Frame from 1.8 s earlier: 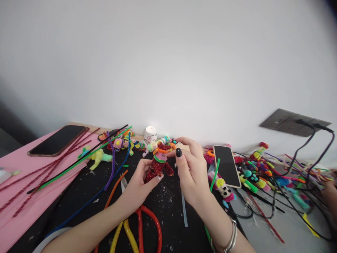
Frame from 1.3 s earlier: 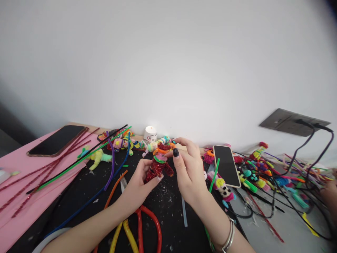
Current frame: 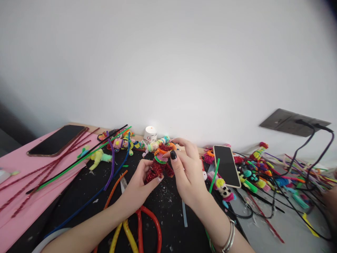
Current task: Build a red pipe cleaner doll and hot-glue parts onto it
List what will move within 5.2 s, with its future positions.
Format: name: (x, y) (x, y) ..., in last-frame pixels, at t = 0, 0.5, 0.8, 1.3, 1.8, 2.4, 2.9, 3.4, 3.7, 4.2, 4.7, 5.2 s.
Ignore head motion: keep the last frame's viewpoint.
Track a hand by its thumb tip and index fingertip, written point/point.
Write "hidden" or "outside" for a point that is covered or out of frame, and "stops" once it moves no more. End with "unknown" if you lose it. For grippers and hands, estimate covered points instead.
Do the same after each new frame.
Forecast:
red pipe cleaner doll: (160, 166) (159, 165) (159, 165) (153, 159) (144, 153) (149, 155) stops
left hand: (162, 173)/(157, 167) (161, 173)/(156, 166) (161, 173)/(157, 166) (158, 167)/(152, 160) (152, 159)/(144, 155) (155, 163)/(148, 156) stops
right hand: (174, 155)/(163, 158) (177, 154)/(166, 155) (176, 154)/(165, 156) (181, 150)/(171, 152) (168, 166)/(165, 170) (163, 169)/(161, 170) (163, 169)/(161, 171) (168, 164)/(165, 165) (164, 170)/(161, 171) (162, 169)/(161, 172) (166, 171)/(162, 174) (166, 176)/(162, 180)

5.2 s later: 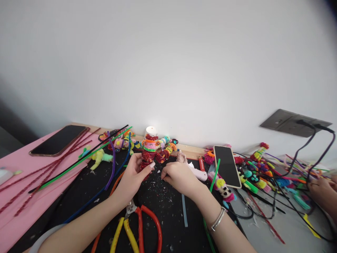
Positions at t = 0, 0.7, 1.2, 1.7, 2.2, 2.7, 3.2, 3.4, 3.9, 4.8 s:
red pipe cleaner doll: (150, 155) (150, 155) (151, 158) (158, 167) stops
left hand: (154, 163)/(149, 157) (154, 162)/(150, 156) (156, 163)/(153, 155) (165, 177)/(160, 164) (165, 180)/(160, 169) stops
right hand: (167, 176)/(163, 180) (168, 174)/(165, 179) (182, 157)/(176, 157) (177, 157)/(171, 157) (173, 160)/(167, 161) (171, 160)/(167, 162) (174, 159)/(168, 160) (173, 160)/(167, 160) stops

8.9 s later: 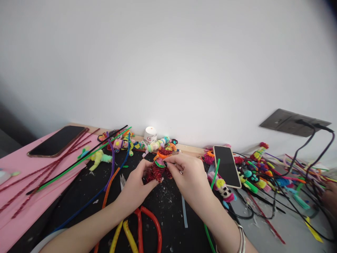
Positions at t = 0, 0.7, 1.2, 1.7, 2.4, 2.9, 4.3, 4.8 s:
red pipe cleaner doll: (158, 169) (153, 160) (152, 158) (155, 160) (155, 161) (157, 159) (168, 170) (166, 177)
pale pink hot glue gun: hidden (183, 168) (183, 168) (184, 169) (190, 163) (193, 163) (202, 163) (202, 162)
left hand: (160, 177)/(157, 169) (159, 169)/(155, 158) (158, 167)/(156, 154) (159, 169)/(158, 156) (158, 170)/(158, 159) (158, 167)/(152, 154) (161, 177)/(159, 155) (160, 184)/(162, 160)
right hand: (169, 163)/(162, 163) (184, 151)/(184, 152) (186, 155)/(183, 155) (196, 176)/(190, 161) (194, 173)/(194, 159) (194, 171)/(196, 159) (200, 172)/(202, 161) (200, 171)/(202, 161)

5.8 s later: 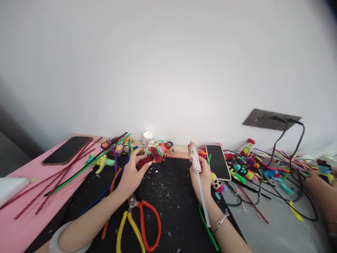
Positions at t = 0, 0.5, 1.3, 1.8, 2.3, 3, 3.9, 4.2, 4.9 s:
red pipe cleaner doll: (153, 156) (164, 169) (165, 169) (165, 170) (163, 167) stops
small green pipe cleaner piece: hidden hidden hidden hidden hidden hidden (142, 167) (149, 174) (158, 177)
left hand: (150, 161)/(144, 149) (156, 172)/(157, 156) (157, 171)/(160, 156) (156, 169)/(158, 156) (142, 157)/(145, 151) (130, 166)/(129, 168) (143, 162)/(142, 166) (150, 170)/(152, 172) (157, 177)/(158, 177)

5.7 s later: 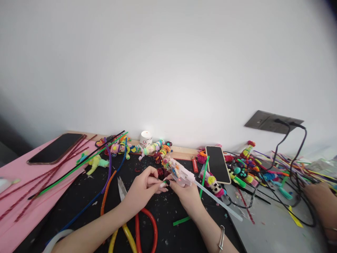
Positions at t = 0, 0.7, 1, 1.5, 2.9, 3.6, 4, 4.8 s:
pale pink hot glue gun: (180, 172) (181, 170) (180, 170) (201, 164) (191, 162) (177, 172) (179, 175) (179, 175)
small green pipe cleaner piece: (166, 183) (166, 181) (166, 181) (161, 176) (146, 159) (146, 158) (150, 162) (154, 166)
left hand: (166, 183)/(157, 179) (162, 182)/(165, 185) (162, 183)/(165, 187) (156, 177)/(158, 183) (144, 163)/(146, 166) (143, 161)/(145, 164) (147, 164)/(149, 167) (149, 169)/(152, 173)
right hand: (169, 181)/(167, 179) (171, 179)/(170, 178) (169, 181)/(169, 179) (188, 166)/(187, 164) (187, 169)/(186, 165) (185, 180)/(183, 167) (195, 165)/(193, 160) (198, 164)/(195, 162)

